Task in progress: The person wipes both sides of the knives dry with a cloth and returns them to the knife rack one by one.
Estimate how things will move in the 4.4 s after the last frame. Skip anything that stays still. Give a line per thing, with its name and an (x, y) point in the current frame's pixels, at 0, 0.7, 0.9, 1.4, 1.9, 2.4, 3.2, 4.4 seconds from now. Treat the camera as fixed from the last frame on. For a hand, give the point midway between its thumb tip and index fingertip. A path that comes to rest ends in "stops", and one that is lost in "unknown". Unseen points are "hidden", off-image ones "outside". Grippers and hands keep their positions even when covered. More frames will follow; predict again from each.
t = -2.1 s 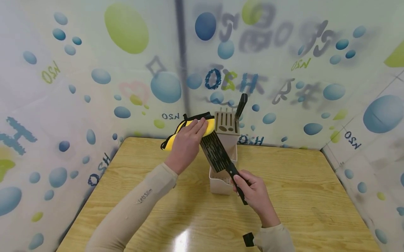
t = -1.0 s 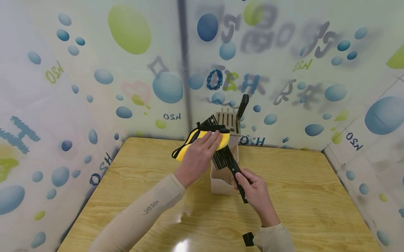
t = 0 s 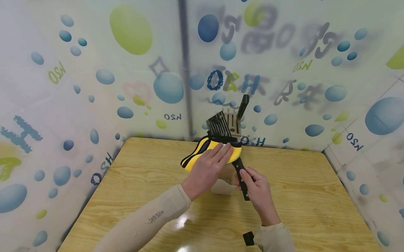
black-handled cleaver: (227, 150) (230, 149) (230, 149) (227, 152) (226, 151) (222, 152) (223, 150) (230, 142)
yellow cloth with black trim: (211, 153) (208, 152) (207, 149) (201, 143) (198, 137) (194, 131) (200, 136) (210, 150)
left hand: (224, 154) (221, 153) (218, 150) (213, 142) (207, 134) (204, 128) (210, 132) (220, 147)

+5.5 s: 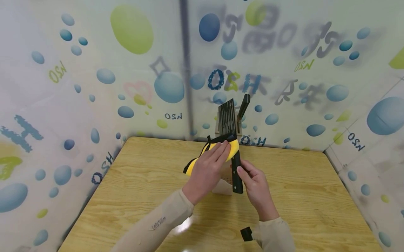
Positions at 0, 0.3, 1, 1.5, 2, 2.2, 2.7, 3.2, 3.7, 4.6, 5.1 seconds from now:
black-handled cleaver: (230, 137) (230, 136) (230, 134) (229, 134) (227, 136) (226, 136) (224, 137) (220, 141) (216, 145) (215, 149) (217, 149)
yellow cloth with black trim: (212, 155) (212, 155) (211, 162) (210, 165) (208, 163) (208, 162) (207, 159) (204, 155) (200, 150) (193, 138) (187, 129)
left hand: (221, 153) (222, 154) (221, 159) (221, 163) (219, 160) (218, 159) (217, 155) (214, 151) (209, 145) (200, 131) (195, 121)
right hand: (233, 161) (232, 161) (232, 158) (231, 157) (229, 158) (229, 159) (228, 161) (224, 166) (222, 169) (220, 174) (222, 174)

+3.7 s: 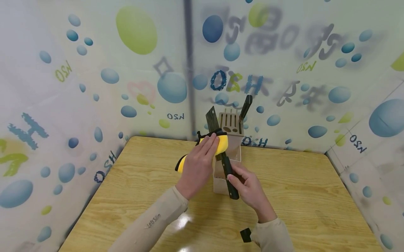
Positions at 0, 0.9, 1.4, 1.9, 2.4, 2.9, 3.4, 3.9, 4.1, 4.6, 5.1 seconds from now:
yellow cloth with black trim: (202, 150) (195, 137) (190, 129) (188, 126) (188, 125) (188, 128) (191, 133) (195, 140) (196, 141) (199, 147) (203, 153)
left hand: (211, 144) (203, 131) (197, 121) (196, 118) (196, 118) (197, 121) (200, 127) (205, 134) (206, 136) (209, 143) (213, 150)

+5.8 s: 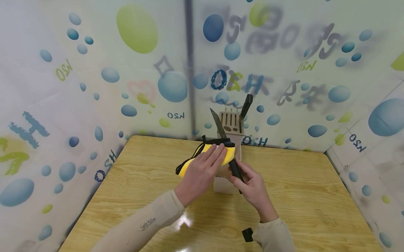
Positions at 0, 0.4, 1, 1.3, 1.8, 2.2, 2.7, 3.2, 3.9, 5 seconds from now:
yellow cloth with black trim: (206, 157) (207, 159) (208, 164) (208, 162) (205, 159) (200, 153) (193, 146) (186, 140) (180, 133) (188, 136)
left hand: (217, 156) (219, 160) (220, 164) (220, 163) (218, 158) (212, 151) (203, 143) (196, 135) (192, 126) (202, 133)

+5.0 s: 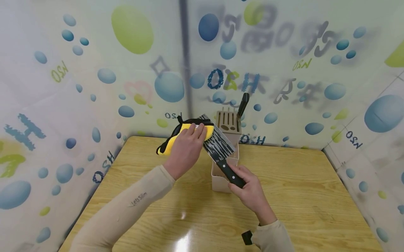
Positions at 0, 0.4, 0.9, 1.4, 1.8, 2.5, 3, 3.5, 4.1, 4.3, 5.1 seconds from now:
yellow cloth with black trim: (186, 135) (190, 141) (196, 147) (198, 151) (199, 153) (203, 152) (203, 152) (204, 151) (202, 148) (201, 147) (194, 140)
left hand: (199, 133) (204, 140) (211, 147) (213, 152) (215, 154) (220, 156) (223, 158) (223, 155) (221, 151) (219, 149) (211, 139)

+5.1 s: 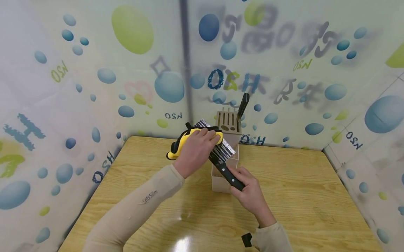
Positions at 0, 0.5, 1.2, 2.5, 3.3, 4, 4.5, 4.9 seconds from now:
black-handled cleaver: (217, 150) (216, 150) (216, 149) (217, 151) (218, 150) (220, 148) (221, 144) (222, 143)
yellow cloth with black trim: (194, 141) (190, 137) (187, 133) (196, 141) (206, 148) (206, 150) (208, 155) (209, 160)
left hand: (211, 139) (207, 135) (202, 130) (214, 143) (225, 156) (225, 159) (226, 162) (227, 167)

